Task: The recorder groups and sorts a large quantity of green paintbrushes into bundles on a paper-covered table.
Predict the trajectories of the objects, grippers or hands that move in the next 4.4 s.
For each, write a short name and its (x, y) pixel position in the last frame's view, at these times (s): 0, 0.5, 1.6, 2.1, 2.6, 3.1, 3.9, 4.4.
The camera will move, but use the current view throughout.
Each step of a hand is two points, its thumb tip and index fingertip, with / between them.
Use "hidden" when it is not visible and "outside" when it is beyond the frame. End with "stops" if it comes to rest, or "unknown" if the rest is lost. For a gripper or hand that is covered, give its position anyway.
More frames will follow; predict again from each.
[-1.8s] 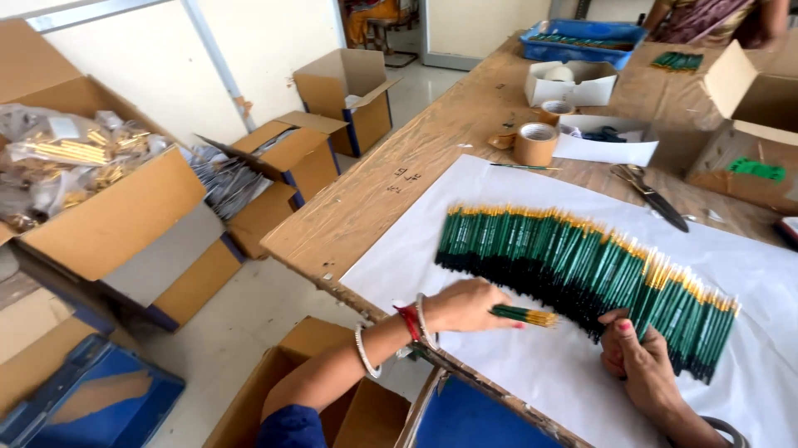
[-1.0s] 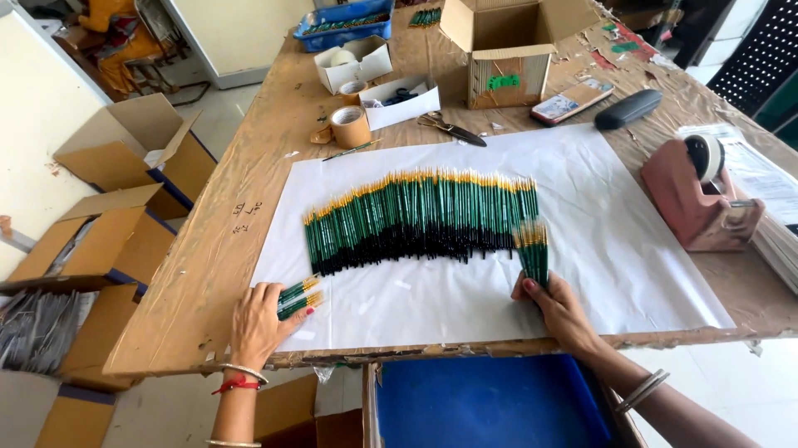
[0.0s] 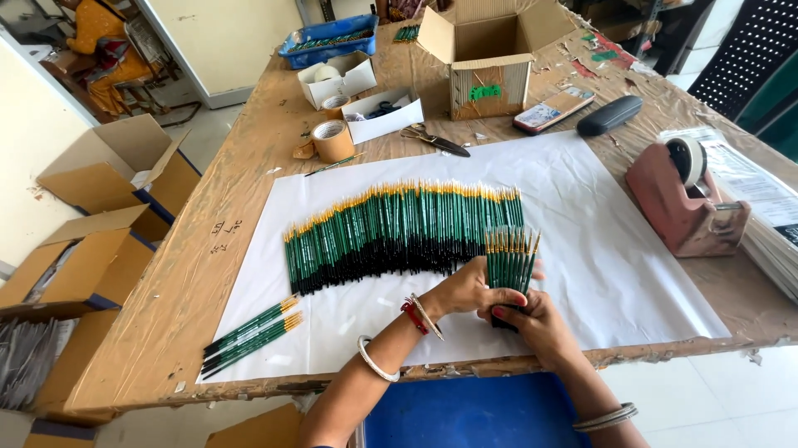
bundle of green paintbrushes: (510, 276) (513, 277) (519, 278) (510, 274) (489, 265) (376, 145) (490, 263) (467, 253)
left hand: (521, 293)/(536, 279) (490, 249)/(497, 253) (490, 240)/(498, 249) (508, 250)/(513, 247) (504, 252)/(506, 253) (408, 139)/(413, 127) (520, 268)/(520, 263) (488, 241)/(477, 271)
right hand: (497, 308)/(490, 299) (497, 307)/(487, 298) (505, 307)/(491, 289) (500, 310)/(487, 290) (493, 311)/(480, 292) (497, 312)/(484, 296) (498, 314)/(486, 294) (530, 208)/(538, 216)

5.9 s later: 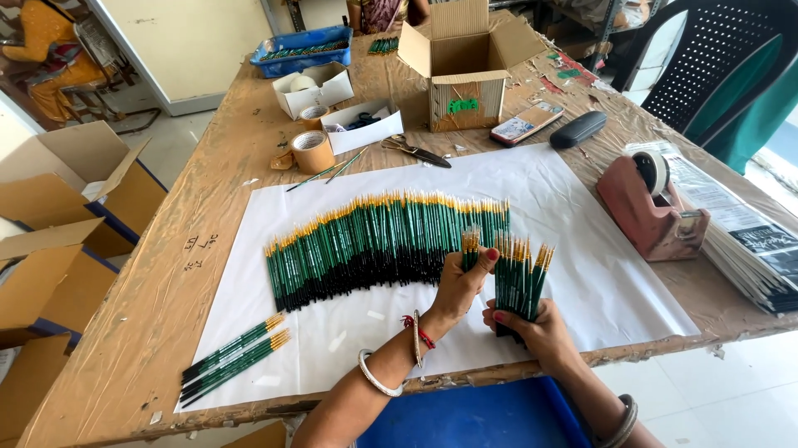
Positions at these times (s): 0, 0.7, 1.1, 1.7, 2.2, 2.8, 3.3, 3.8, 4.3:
bundle of green paintbrushes: (469, 261) (469, 262) (467, 255) (326, 328) (316, 327) (303, 334) stops
bundle of green paintbrushes: (519, 286) (524, 285) (531, 283) (533, 275) (524, 284) (516, 288) (512, 290) (518, 272) (521, 289)
single green paintbrush: hidden hidden hidden hidden hidden hidden (491, 276) (395, 233) (358, 165)
left hand: (491, 251)/(495, 272) (506, 262)/(505, 265) (479, 245)/(484, 246) (356, 332)/(325, 330) (354, 328)/(327, 305) (502, 278)/(496, 274) (490, 264)/(492, 261) (408, 230)/(413, 231) (482, 244)/(499, 240)
right hand: (497, 314)/(488, 309) (500, 313)/(493, 306) (502, 310)/(492, 298) (501, 305)/(489, 292) (502, 306)/(492, 290) (489, 316)/(481, 301) (489, 318)/(481, 305) (508, 293)/(498, 297) (503, 296)/(490, 301)

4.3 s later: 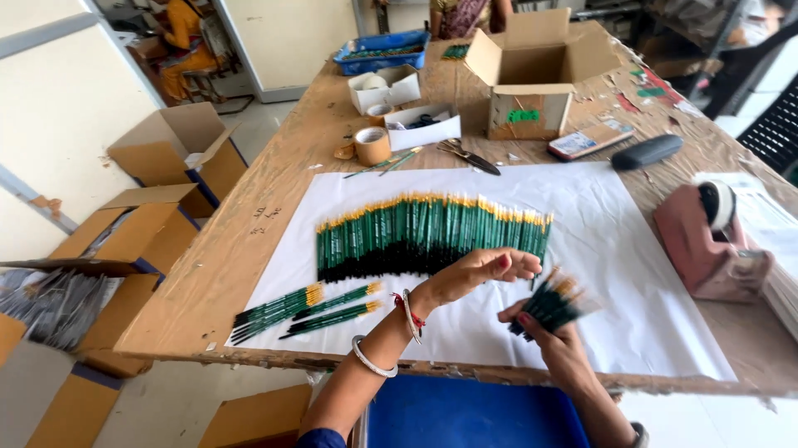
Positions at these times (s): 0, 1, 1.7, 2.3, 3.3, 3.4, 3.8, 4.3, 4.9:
bundle of green paintbrushes: (549, 307) (518, 296) (529, 298) (511, 298) (446, 301) (439, 310) (400, 314) (410, 308) (412, 325)
bundle of green paintbrushes: hidden hidden hidden hidden hidden hidden hidden (553, 241) (587, 319)
left hand: (508, 255)/(529, 253) (487, 258)/(505, 251) (508, 273)/(509, 272) (492, 257)/(503, 267) (474, 294)/(468, 306) (470, 310)/(462, 308) (445, 334)/(418, 303) (445, 321)/(419, 297) (488, 312)/(472, 285)
right hand: (528, 312)/(514, 314) (497, 328)/(490, 317) (503, 327)/(491, 310) (504, 328)/(493, 309) (504, 326)/(490, 307) (510, 310)/(499, 301) (560, 231)/(574, 242) (533, 236)/(553, 232) (582, 307)/(573, 305)

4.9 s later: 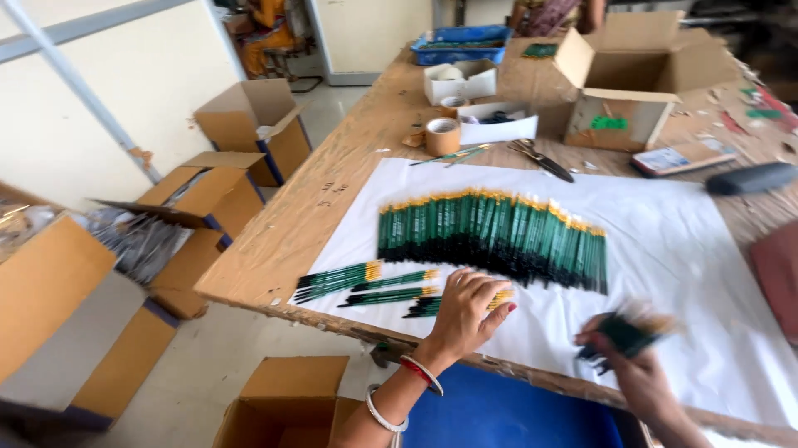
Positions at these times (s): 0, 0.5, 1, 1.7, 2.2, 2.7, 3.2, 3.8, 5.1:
bundle of green paintbrushes: (623, 339) (580, 322) (576, 321) (570, 326) (578, 324) (581, 324) (582, 325) (581, 328) (577, 328)
few green paintbrushes: hidden hidden hidden (503, 195) (535, 281) (540, 280) (548, 291) hidden hidden
left hand: (520, 314)/(507, 287) (586, 347)/(594, 340) (588, 355)/(589, 342) (534, 231)/(540, 228) (572, 303)/(555, 302) (566, 296)/(569, 293) (576, 299)/(583, 295) (591, 310)/(594, 305) (602, 324)/(605, 319)
right hand: (620, 325)/(610, 322) (560, 351)/(552, 345) (553, 355)/(548, 345) (544, 356)/(534, 344) (546, 353)/(539, 336) (550, 353)/(540, 336) (552, 356)/(541, 337) stops

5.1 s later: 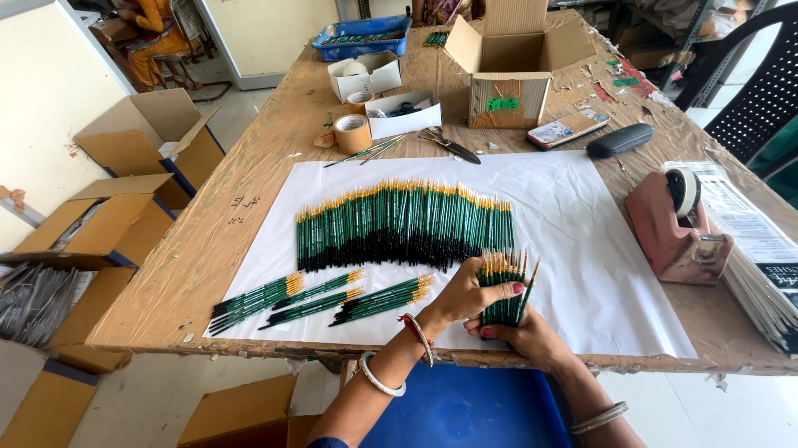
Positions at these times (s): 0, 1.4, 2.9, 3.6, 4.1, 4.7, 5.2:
bundle of green paintbrushes: (504, 296) (506, 290) (505, 291) (503, 287) (500, 289) (501, 290) (541, 287)
few green paintbrushes: hidden (426, 233) (425, 197) (493, 250) (492, 251) (492, 251) (437, 262)
left hand: (521, 289)/(525, 284) (438, 226)/(450, 232) (438, 198)/(448, 210) (526, 291)/(521, 284) (524, 291)/(512, 285) (520, 283)/(511, 281) (426, 244)/(439, 254)
right hand: (485, 325)/(475, 315) (487, 324)/(476, 312) (484, 329)/(474, 322) (483, 324)/(473, 315) (482, 322)/(471, 315) (483, 323)/(471, 314) (503, 305)/(495, 300)

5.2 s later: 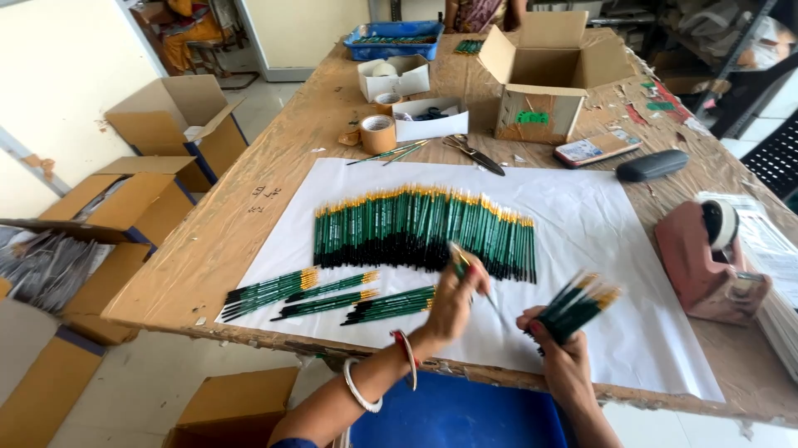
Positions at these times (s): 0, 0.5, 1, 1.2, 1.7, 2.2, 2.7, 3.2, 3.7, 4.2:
bundle of green paintbrushes: (571, 311) (603, 322) (565, 311) (549, 299) (542, 296) (547, 301) (549, 301) (537, 291) (529, 287) (521, 281)
few green paintbrushes: (471, 276) (460, 232) (378, 182) stops
left hand: (459, 257)/(470, 268) (467, 249)/(462, 251) (508, 214)/(518, 209) (536, 275)/(547, 277) (540, 279)/(537, 274) (547, 281)/(544, 281) (557, 284)/(554, 278) (568, 283)/(562, 285) (549, 271)/(558, 266) (546, 266)/(552, 276)
right hand: (529, 326)/(521, 320) (556, 324)/(553, 315) (542, 334)/(537, 327) (528, 323)/(522, 308) (518, 321)/(508, 314) (519, 323)/(508, 310) (525, 328)/(521, 330) (526, 320)/(521, 320) (525, 326)/(520, 300) (524, 321)/(515, 310)

